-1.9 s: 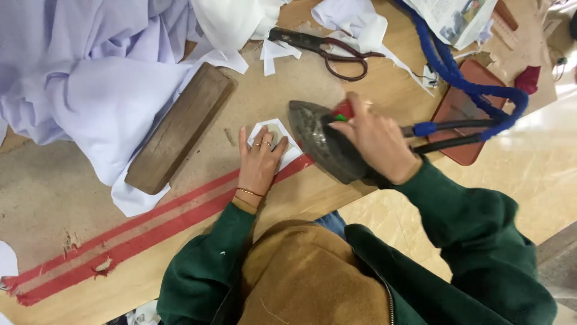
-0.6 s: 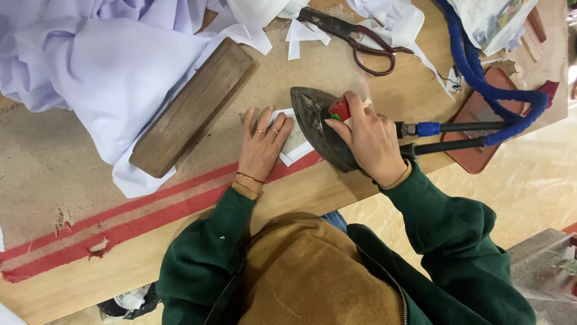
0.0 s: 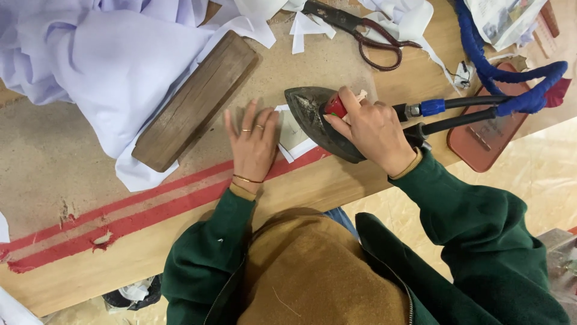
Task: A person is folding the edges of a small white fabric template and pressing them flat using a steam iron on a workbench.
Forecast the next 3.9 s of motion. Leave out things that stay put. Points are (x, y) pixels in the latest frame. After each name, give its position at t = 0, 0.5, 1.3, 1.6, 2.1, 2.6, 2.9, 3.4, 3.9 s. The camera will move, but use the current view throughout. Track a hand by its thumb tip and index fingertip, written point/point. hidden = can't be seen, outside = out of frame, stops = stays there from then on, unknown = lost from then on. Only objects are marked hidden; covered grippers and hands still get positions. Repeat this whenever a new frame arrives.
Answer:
steam iron with red handle: (339, 124) (337, 124) (341, 136) (344, 139) (344, 140) (349, 147) (358, 156) (373, 166) (424, 170)
left hand: (273, 123)/(277, 113) (230, 123)/(232, 122) (194, 118)/(169, 105) (195, 119)/(170, 105) (196, 119)/(171, 105) (196, 120)/(170, 104) (197, 121)/(170, 105) (238, 127)/(223, 110) (224, 117)/(182, 88)
right hand: (328, 118)/(345, 96) (327, 121)/(344, 99) (331, 139)/(348, 118) (333, 142)/(350, 123) (334, 143)/(350, 125) (339, 152)/(351, 132) (349, 163)/(361, 141) (357, 173)/(369, 152) (410, 169)/(420, 143)

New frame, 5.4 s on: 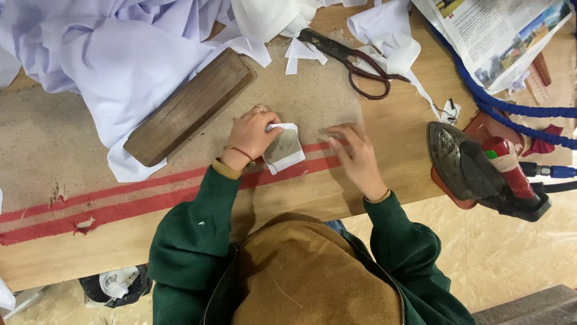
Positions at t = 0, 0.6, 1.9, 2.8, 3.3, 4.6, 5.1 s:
left hand: (282, 130)/(279, 127) (266, 166)/(252, 154) (274, 138)/(271, 121) (269, 135)/(272, 117) (263, 140)/(268, 128) (293, 144)/(267, 126) (291, 142)/(267, 126)
right hand: (331, 140)/(327, 130) (319, 136)/(317, 127) (297, 139)/(298, 128) (290, 150)/(292, 138) (291, 169)/(293, 146) (299, 153)/(296, 144) (299, 157)/(296, 146)

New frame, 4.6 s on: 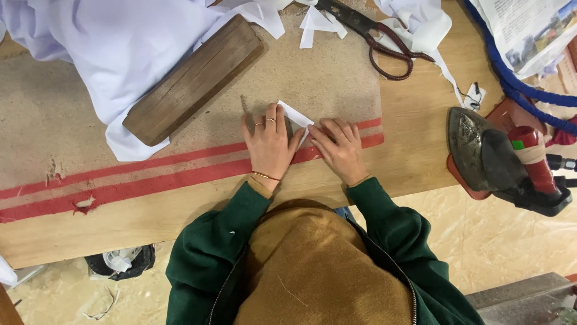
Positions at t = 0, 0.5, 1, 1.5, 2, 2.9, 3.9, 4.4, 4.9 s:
steam iron with red handle: (503, 159) (503, 159) (503, 159) (503, 159) (503, 159) (410, 154) (346, 135) (336, 125) (333, 125)
small white fabric piece with template: (293, 127) (295, 127) (295, 124) (291, 125) (290, 124) (286, 126) (286, 124) (280, 125) (281, 128)
left hand: (305, 128)/(279, 107) (303, 125)/(278, 107) (300, 133)/(279, 106) (301, 130)/(282, 111) (309, 156)/(299, 117) (315, 149)/(293, 117) (299, 136)/(289, 120) (298, 136)/(285, 118) (275, 125)/(269, 115)
right hand: (311, 138)/(308, 128) (311, 142)/(308, 130) (314, 144)/(309, 130) (315, 145)/(307, 131) (323, 149)/(315, 129) (414, 166)/(428, 121) (336, 149)/(341, 108) (325, 138)/(334, 94) (323, 137)/(330, 96)

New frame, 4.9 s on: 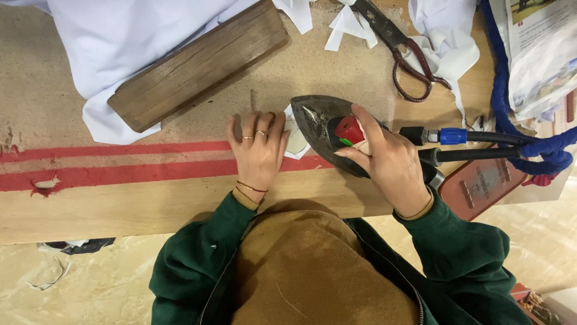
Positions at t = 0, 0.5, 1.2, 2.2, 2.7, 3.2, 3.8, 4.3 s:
steam iron with red handle: (347, 137) (336, 128) stops
left hand: (288, 129)/(282, 115) (282, 136)/(275, 133) (106, 152)/(96, 147) (116, 150)/(110, 145) (116, 149)/(115, 143) (118, 148)/(116, 141) stops
right hand: (340, 152)/(356, 111) (328, 136)/(347, 112) stops

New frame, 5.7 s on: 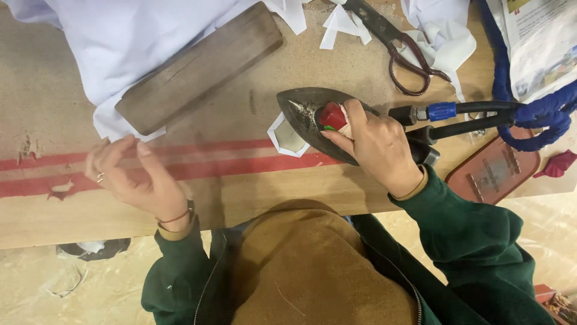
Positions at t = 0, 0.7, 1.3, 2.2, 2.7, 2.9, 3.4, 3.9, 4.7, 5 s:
steam iron with red handle: (334, 125) (415, 160) (503, 176) (507, 177) stops
long wooden block: (198, 69) (198, 69) (198, 69) (198, 69) (198, 69) (198, 69) (198, 69) (277, 63) (311, 102) (303, 97)
left hand: (134, 144)/(134, 141) (268, 135)/(267, 126) (277, 138)/(273, 123) (271, 141)/(262, 123) (279, 138)/(262, 119) (278, 139)/(265, 116) (316, 151)/(313, 133) (316, 151)/(298, 123) (296, 145)/(291, 129) (284, 141)/(281, 128)
right hand: (325, 132)/(352, 115) (425, 155)/(438, 142) (546, 166)/(534, 171) (521, 221)/(565, 200) (504, 184)/(555, 176) (404, 154)/(409, 140) (233, 100)/(180, 48) (272, 100)/(282, 31) (297, 125)/(312, 87) (288, 114)/(303, 76)

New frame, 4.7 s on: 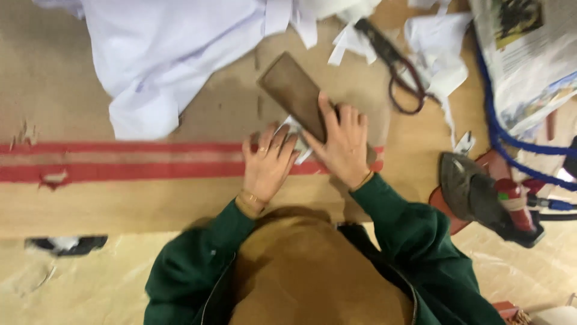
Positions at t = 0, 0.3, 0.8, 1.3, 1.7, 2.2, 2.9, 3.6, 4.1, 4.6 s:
small white fabric piece with template: (296, 140) (297, 141) (295, 142) (293, 142) (292, 142) (298, 138) (300, 138) (305, 149) (321, 146) (321, 136)
long wooden block: (316, 111) (309, 106) (311, 108) (313, 113) (308, 113) (313, 65) stops
left hand: (299, 151)/(295, 135) (288, 146)/(287, 133) (294, 150)/(288, 125) (292, 149)/(286, 128) (292, 147)/(287, 127) (296, 147)/(288, 130) (309, 153)/(310, 124) (302, 140)/(295, 116) (305, 154)/(305, 143) (302, 146)/(306, 144)
right hand: (302, 131)/(320, 96) (295, 120)/(313, 85) (297, 127)/(314, 88) (300, 127)/(312, 92) (298, 127)/(310, 92) (306, 92)/(325, 47) (320, 166)/(319, 144) (316, 151)/(323, 129) (329, 145)/(333, 141) (314, 162)/(323, 152)

